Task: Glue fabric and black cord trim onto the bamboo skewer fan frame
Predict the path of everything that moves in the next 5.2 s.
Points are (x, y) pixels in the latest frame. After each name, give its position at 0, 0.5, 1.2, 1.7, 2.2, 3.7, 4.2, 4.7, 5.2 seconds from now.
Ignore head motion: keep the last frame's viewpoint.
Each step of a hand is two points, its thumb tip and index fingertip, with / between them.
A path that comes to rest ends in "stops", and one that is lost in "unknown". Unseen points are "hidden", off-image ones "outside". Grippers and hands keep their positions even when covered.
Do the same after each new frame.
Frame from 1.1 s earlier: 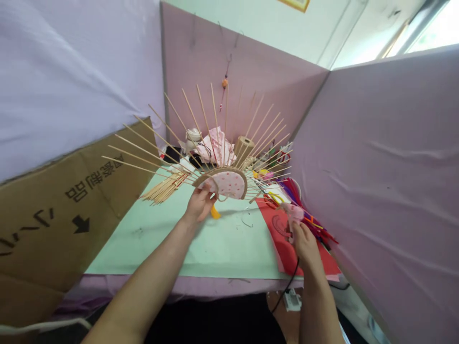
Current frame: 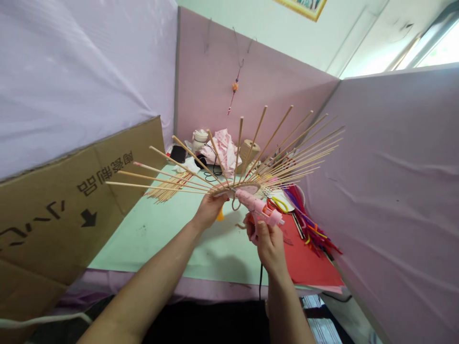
bamboo skewer fan with pink fabric base: (234, 187) (233, 189) (233, 188) (233, 188) (235, 187) (234, 188) (229, 179) (231, 180) (234, 185)
pink hot glue gun: (258, 208) (257, 210) (258, 211) (260, 210) (261, 208) (266, 210) (285, 219) (281, 227) (280, 231)
left hand: (229, 194)/(230, 187) (229, 194)/(230, 185) (230, 194)/(230, 185) (230, 194)/(230, 186) (229, 194)/(229, 184) (230, 193)/(229, 185) (219, 184)/(217, 181) (216, 183)/(216, 181) (223, 189)/(221, 184)
right hand: (258, 218)/(246, 222) (256, 220)/(245, 222) (254, 220)/(245, 224) (256, 221)/(247, 223) (256, 220)/(249, 223) (257, 218)/(255, 220) (283, 224)/(283, 227) (273, 221)/(279, 218) (226, 187)/(227, 188)

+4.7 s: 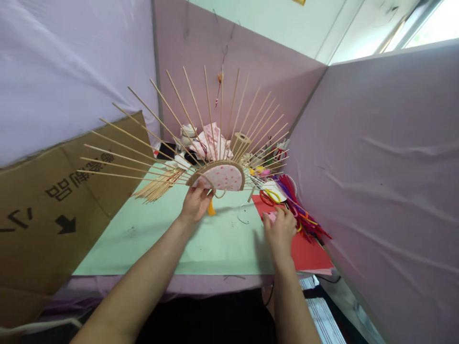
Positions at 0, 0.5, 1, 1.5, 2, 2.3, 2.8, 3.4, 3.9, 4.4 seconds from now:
bamboo skewer fan with pink fabric base: (219, 175) (222, 180) (220, 180) (220, 182) (216, 182) (216, 184) stops
left hand: (204, 179)/(204, 177) (211, 184)/(209, 179) (214, 185)/(214, 178) (213, 186)/(210, 179) (209, 183)/(205, 181) (212, 186)/(208, 178) (214, 187)/(212, 181) (216, 192)/(216, 181) (217, 193)/(215, 181) (211, 187)/(212, 181)
right hand: (264, 212)/(271, 209) (213, 182)/(215, 183) (219, 173)/(219, 175) (221, 175)/(225, 173) (214, 185)/(219, 182) (218, 184)/(223, 185) (222, 184)/(224, 184) stops

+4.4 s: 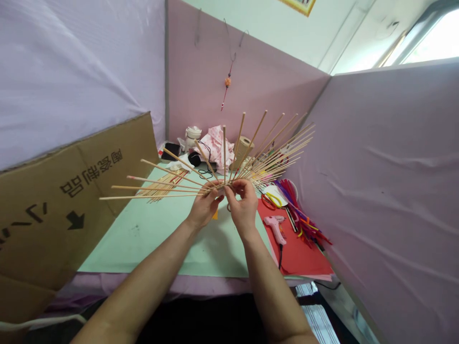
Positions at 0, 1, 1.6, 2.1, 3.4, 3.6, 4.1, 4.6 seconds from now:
bamboo skewer fan with pink fabric base: (226, 186) (227, 188) (227, 187) (228, 188) (229, 188) (229, 187) (226, 181) (255, 187)
left hand: (218, 189)/(218, 183) (218, 190)/(220, 185) (216, 188)/(218, 183) (219, 191)/(221, 186) (218, 190)/(219, 185) (218, 190)/(219, 185) (210, 178)/(211, 175) (227, 177)/(235, 180)
right hand: (228, 187)/(233, 186) (237, 184)/(244, 182) (232, 185)/(241, 182) (234, 186)/(243, 183) (237, 184)/(243, 184) (237, 182)/(242, 183) (233, 211)/(234, 215) (264, 200)/(263, 196)

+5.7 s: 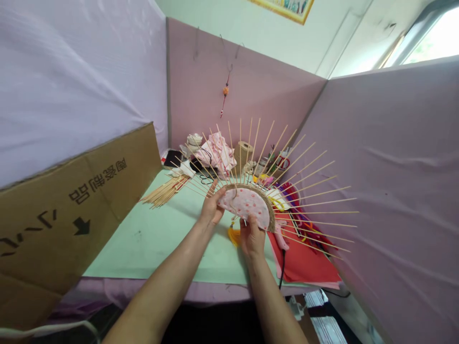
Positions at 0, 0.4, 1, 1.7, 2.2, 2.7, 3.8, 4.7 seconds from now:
bamboo skewer fan with pink fabric base: (245, 202) (248, 202) (251, 201) (251, 202) (245, 206) (241, 207) (237, 201) (232, 196)
pink hot glue gun: (279, 231) (279, 231) (279, 231) (279, 231) (279, 231) (279, 231) (279, 231) (292, 227)
left hand: (226, 189)/(218, 179) (222, 187)/(223, 186) (221, 188)/(227, 189) (231, 193)/(231, 193) (223, 188)/(225, 192) (223, 188)/(222, 191) (231, 194)/(232, 189) (224, 189)/(223, 184)
right hand: (250, 214)/(256, 208) (256, 213)/(261, 207) (259, 213)/(265, 208) (259, 214)/(263, 208) (246, 216)/(253, 211) (241, 218)/(248, 208) (237, 229)/(240, 219) (290, 226)/(288, 233)

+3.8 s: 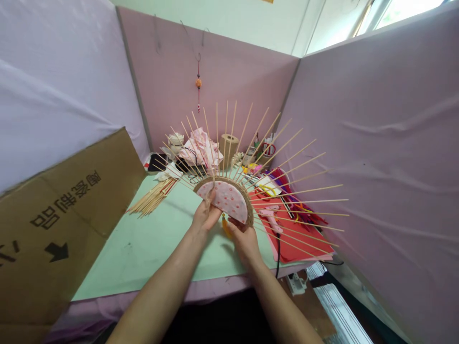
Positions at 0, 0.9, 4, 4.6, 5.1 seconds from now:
pink hot glue gun: (270, 216) (282, 212) (256, 210) (260, 211) (262, 212)
left hand: (217, 190)/(218, 185) (209, 187)/(208, 181) (217, 198)/(217, 191) stops
right hand: (228, 224)/(231, 213) (280, 211)/(280, 217) (251, 223)/(244, 225) (253, 224)/(247, 228) (256, 225)/(250, 227)

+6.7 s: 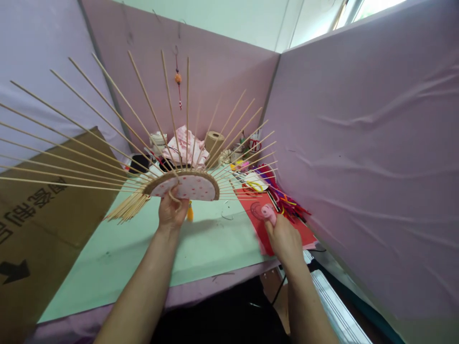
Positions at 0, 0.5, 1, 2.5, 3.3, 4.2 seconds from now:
bamboo skewer fan with pink fabric base: (183, 183) (194, 188) (187, 187) (193, 189) (194, 192) (198, 194)
pink hot glue gun: (268, 214) (248, 218) stops
left hand: (178, 186)/(172, 180) (187, 189)/(182, 184) (190, 191)/(187, 185) (194, 192)/(187, 182) (199, 196)/(196, 187) (204, 198)/(201, 190)
right hand: (267, 220)/(271, 224) (235, 218)/(238, 215) (194, 190)/(195, 193) (220, 179)/(216, 176) (202, 206)/(202, 184) (207, 209)/(208, 189)

